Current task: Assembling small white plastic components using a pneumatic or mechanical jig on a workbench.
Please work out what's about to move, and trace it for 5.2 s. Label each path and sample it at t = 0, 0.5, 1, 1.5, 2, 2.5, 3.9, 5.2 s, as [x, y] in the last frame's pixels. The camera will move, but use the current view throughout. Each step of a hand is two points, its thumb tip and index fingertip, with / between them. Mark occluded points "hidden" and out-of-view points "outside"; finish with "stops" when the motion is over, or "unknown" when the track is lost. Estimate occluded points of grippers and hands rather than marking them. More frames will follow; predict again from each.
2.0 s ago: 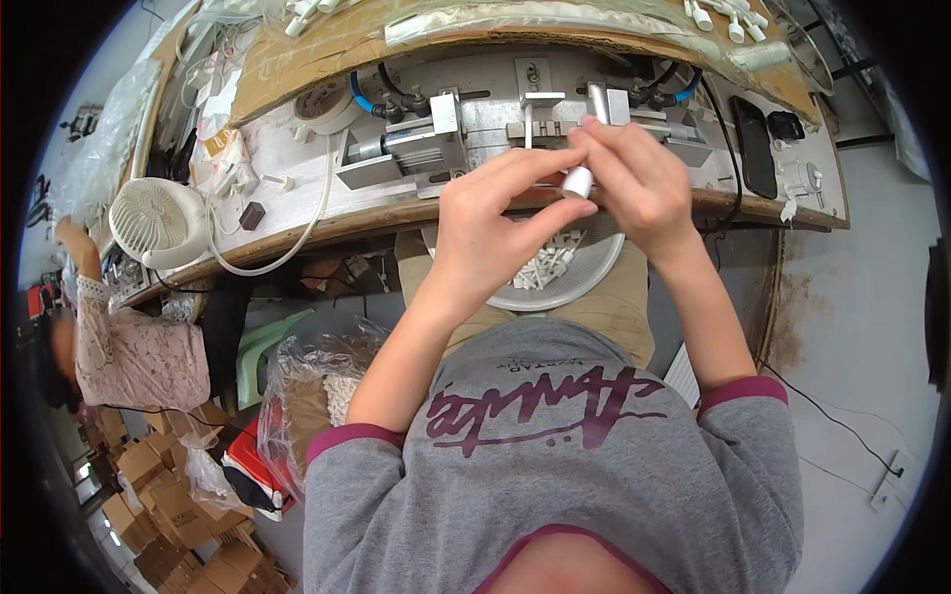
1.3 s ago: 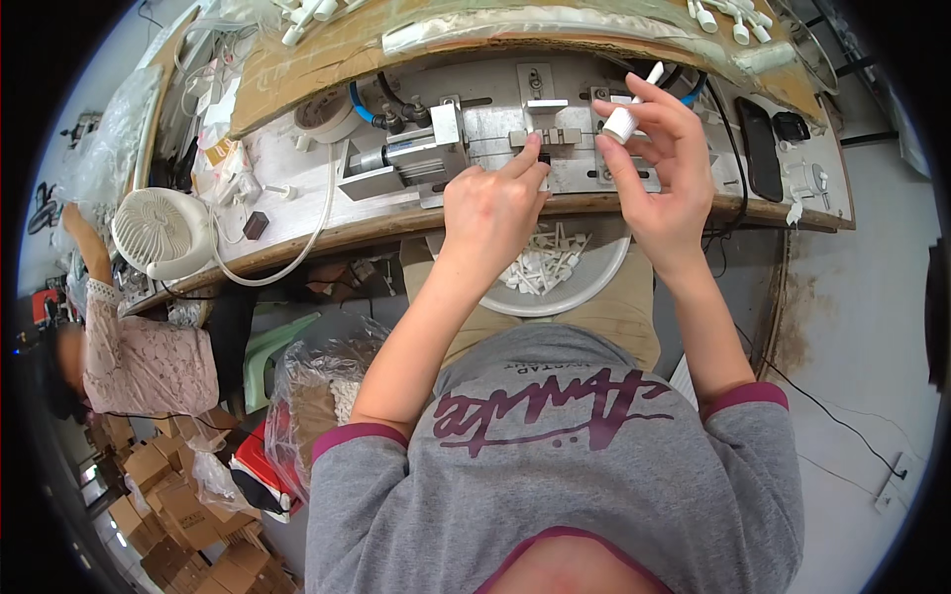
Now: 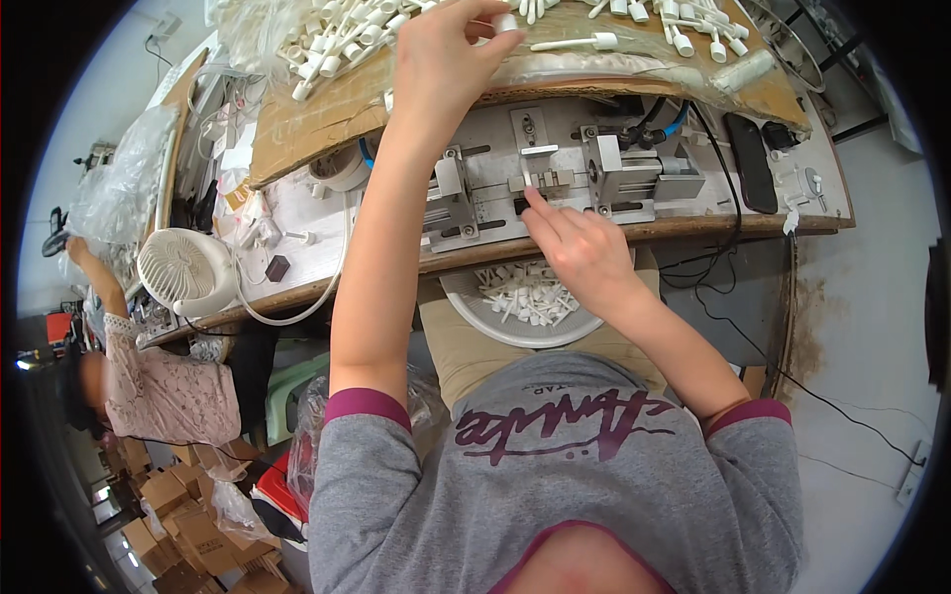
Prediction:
white plastic stem with cap: [526, 174] [533, 202] hidden hidden hidden hidden hidden hidden
white plastic stem with cap: [504, 24] [505, 138] [524, 169] hidden hidden hidden hidden hidden
white plastic stem with cap: hidden hidden [542, 37] [608, 88] [525, 172] [519, 203] hidden hidden
white plastic stem with cap: hidden hidden hidden hidden hidden [478, 90] [531, 160] [527, 168]
white plastic stem with cap: hidden hidden hidden hidden hidden hidden [563, 7] [603, 182]
white plastic stem with cap: hidden hidden hidden hidden hidden hidden outside [632, 125]
left hand: [515, 32]/[499, 11] [508, 183]/[508, 145] [540, 237]/[539, 215] [545, 180]/[536, 150] [516, 26]/[509, 4] [497, 137]/[489, 103] [543, 230]/[540, 219] [538, 235]/[539, 212]
right hand: [545, 237]/[539, 221] [544, 184]/[545, 160] [563, 33]/[575, 28] [606, 133]/[601, 100] [542, 234]/[539, 217] [537, 171]/[538, 138] outside [624, 130]/[608, 134]

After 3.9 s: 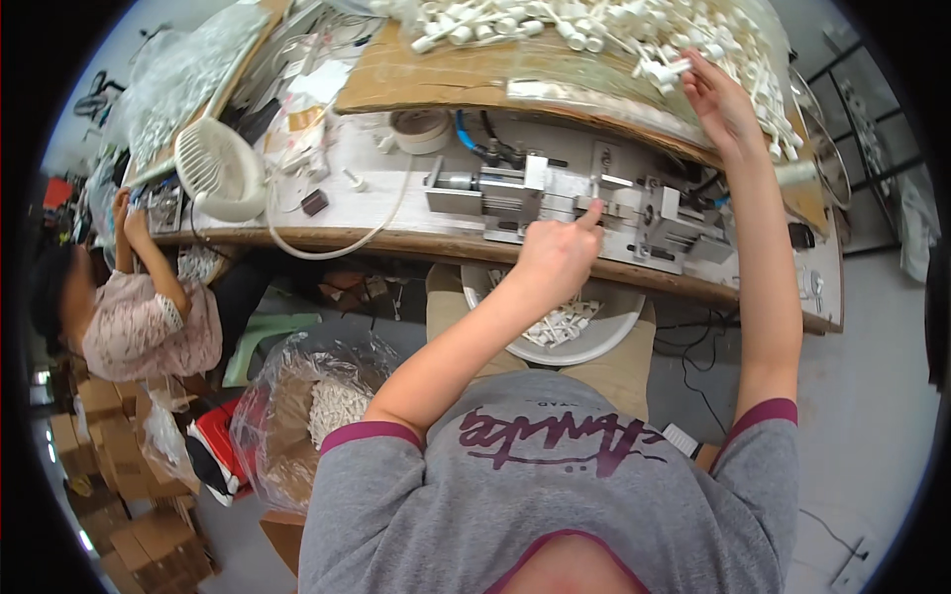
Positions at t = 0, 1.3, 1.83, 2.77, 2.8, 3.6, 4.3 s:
white plastic stem with cap: [667, 73] [660, 225] [639, 236] [599, 218] [599, 218] hidden hidden
white plastic stem with cap: [682, 64] [698, 188] [672, 191] [641, 243] [629, 248] [602, 212] hidden
white plastic stem with cap: hidden hidden hidden hidden hidden [660, 85] [681, 193]
left hand: [586, 254]/[587, 242] [580, 256]/[589, 236] [622, 273]/[643, 237] [626, 213]/[619, 179] [638, 182]/[628, 148] [664, 103]/[654, 80] [682, 245]/[684, 217]
right hand: [697, 56]/[681, 51] [691, 190]/[675, 189] [665, 201]/[650, 199] [630, 270]/[649, 250] [618, 274]/[635, 254] [572, 304]/[576, 272] [574, 507]/[529, 498]

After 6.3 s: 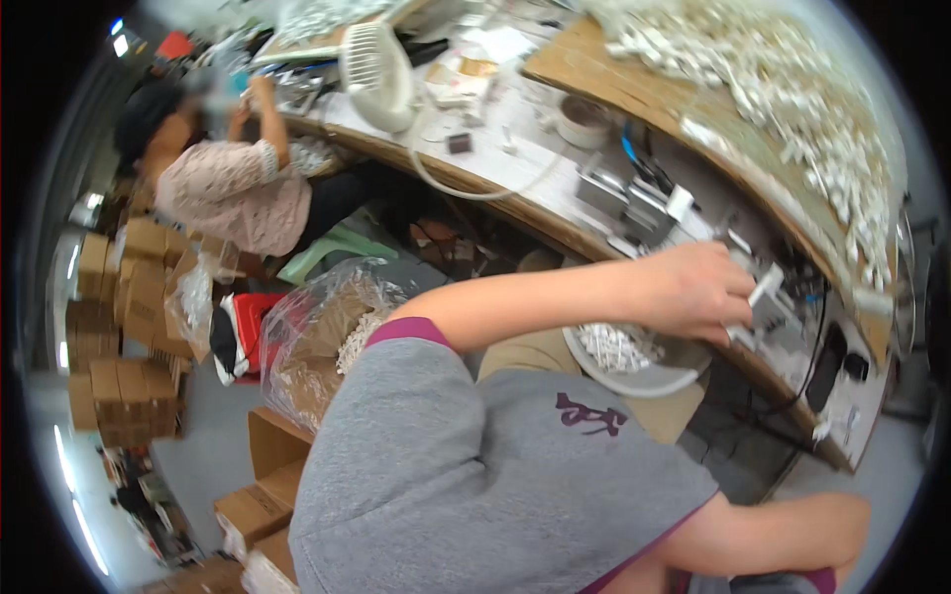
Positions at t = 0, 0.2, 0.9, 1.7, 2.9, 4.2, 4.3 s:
white plastic stem with cap: [750, 301] [755, 308] [712, 282] [712, 249] hidden hidden hidden
white plastic stem with cap: hidden hidden hidden [804, 181] [711, 253] hidden hidden
white plastic stem with cap: hidden hidden hidden hidden [702, 222] [709, 249] [713, 250]
white plastic stem with cap: hidden hidden hidden hidden hidden [824, 154] [854, 176]
left hand: [724, 341]/[743, 321] [721, 344]/[743, 330] [689, 317]/[706, 295] [681, 296]/[694, 282] [690, 253]/[701, 221] [680, 297]/[693, 284] [682, 299]/[695, 284]
right hand: [577, 480]/[568, 475] [603, 508]/[590, 502] outside [796, 179]/[805, 170] [691, 305]/[699, 287] [821, 159]/[823, 150] [843, 171]/[843, 163]

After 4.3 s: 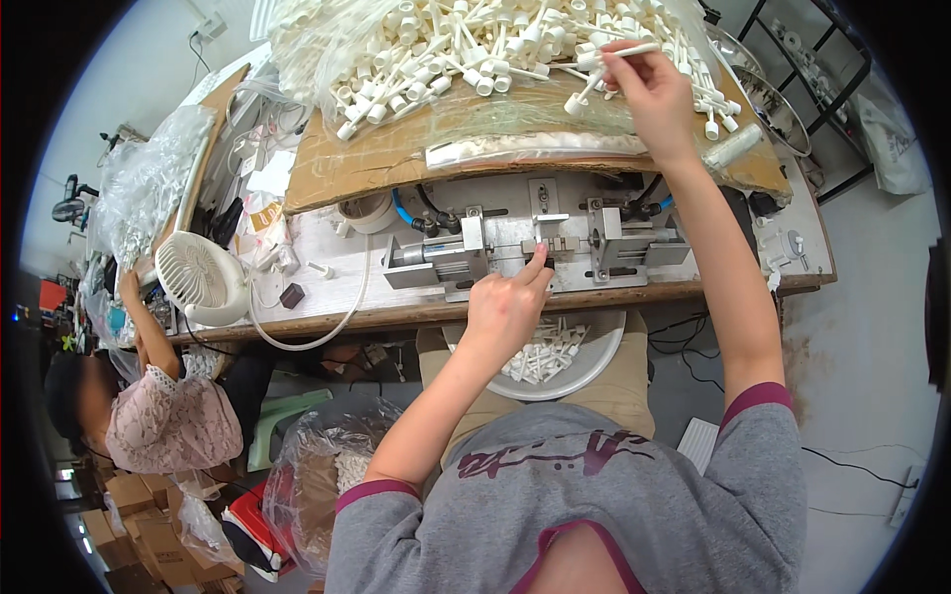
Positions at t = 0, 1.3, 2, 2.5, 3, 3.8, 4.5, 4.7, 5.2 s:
white plastic stem with cap: [617, 55] [600, 212] [457, 195] [521, 265] [535, 236] hidden hidden hidden hidden
white plastic stem with cap: hidden hidden hidden hidden [521, 95] [530, 210] [535, 238] stops
white plastic stem with cap: hidden hidden hidden hidden hidden hidden [575, 119] [576, 109] [574, 167]
left hand: [541, 297]/[543, 277] [571, 280]/[565, 234] [485, 236]/[469, 205] [532, 305]/[530, 280] [540, 299]/[541, 280] [564, 262]/[558, 222] [536, 296]/[538, 277] [539, 296]/[540, 277] [545, 292]/[544, 266]
right hand: [602, 61]/[599, 53] [603, 203]/[586, 200] [491, 105]/[488, 114] [479, 86]/[481, 51] [531, 106]/[528, 84] [565, 231]/[545, 216] [558, 124]/[568, 111] [566, 113]/[568, 98] [574, 199]/[579, 171]

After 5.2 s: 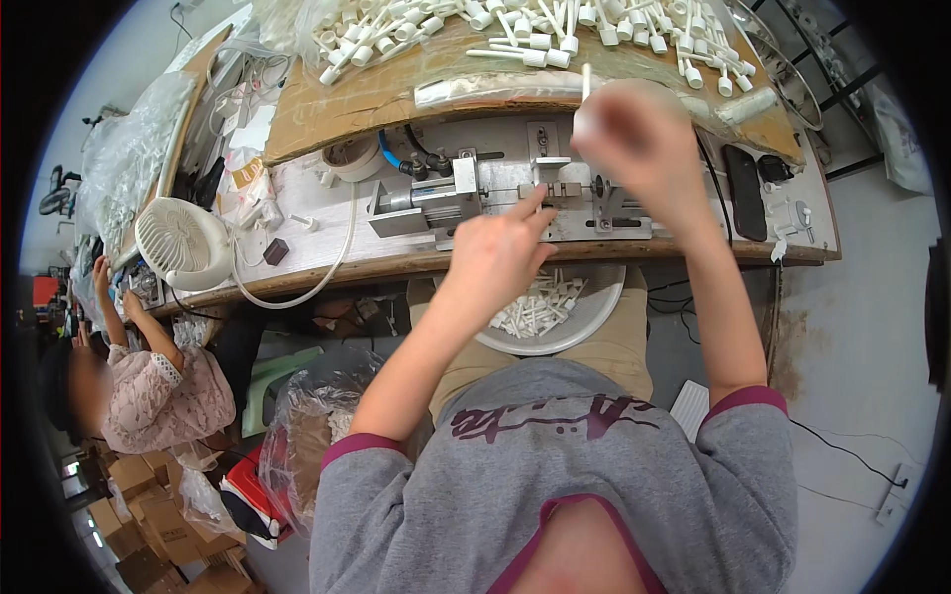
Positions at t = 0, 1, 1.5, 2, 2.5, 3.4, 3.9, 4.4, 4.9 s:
white plastic stem with cap: [513, 56] [513, 56] [529, 63] [568, 141] [540, 181] hidden hidden hidden hidden
white plastic stem with cap: [584, 107] [539, 209] hidden hidden hidden hidden hidden hidden hidden
white plastic stem with cap: hidden [504, 131] [535, 176] [534, 214] hidden hidden hidden hidden hidden
white plastic stem with cap: hidden hidden hidden hidden [547, 48] [595, 326] [562, 317] [549, 314] [725, 260]
left hand: [547, 241]/[547, 213] [518, 171]/[520, 138] [538, 244]/[543, 222] [533, 169]/[526, 145] [554, 57]/[518, 42] [609, 216]/[620, 210] [499, 330]/[501, 314] [509, 362]/[516, 343] [547, 335]/[550, 299]
right hand: [582, 141]/[589, 112] [542, 214]/[548, 188] [547, 71]/[549, 53] [559, 177]/[578, 149] [540, 243]/[547, 231] [639, 223]/[625, 198] [587, 320]/[586, 313] [546, 316]/[551, 310] [727, 273]/[730, 262]

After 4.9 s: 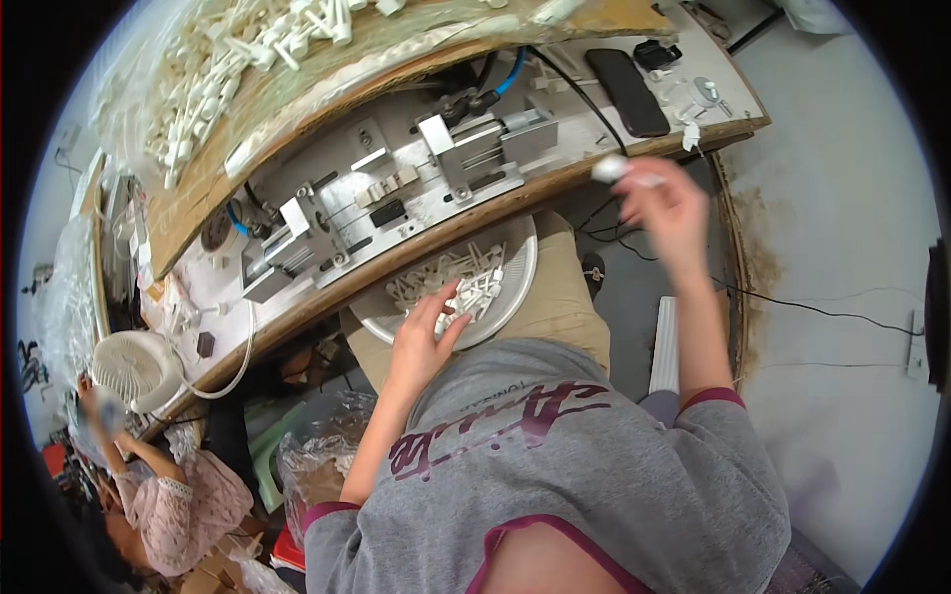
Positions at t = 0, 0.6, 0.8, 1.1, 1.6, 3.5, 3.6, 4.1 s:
white plastic stem with cap: [621, 172] [675, 93] hidden hidden hidden hidden hidden hidden
white plastic stem with cap: hidden hidden hidden [345, 20] [367, 82] hidden hidden hidden
white plastic stem with cap: hidden hidden hidden hidden [319, 54] [381, 178] [369, 185] hidden
white plastic stem with cap: hidden hidden hidden hidden hidden [341, 50] [360, 142] [374, 190]
left hand: [467, 321]/[455, 285] [452, 339]/[445, 301] [407, 303]/[394, 264] [292, 77]/[272, 39] [326, 57]/[312, 41] [407, 243]/[400, 219] [407, 235]/[390, 195] [401, 243]/[390, 220]
right hand: [631, 185]/[630, 173] [685, 82]/[693, 73] [651, 17]/[657, 7] [359, 32]/[358, 15] [380, 121]/[378, 92] [367, 42]/[360, 34] [382, 108]/[356, 98] outside

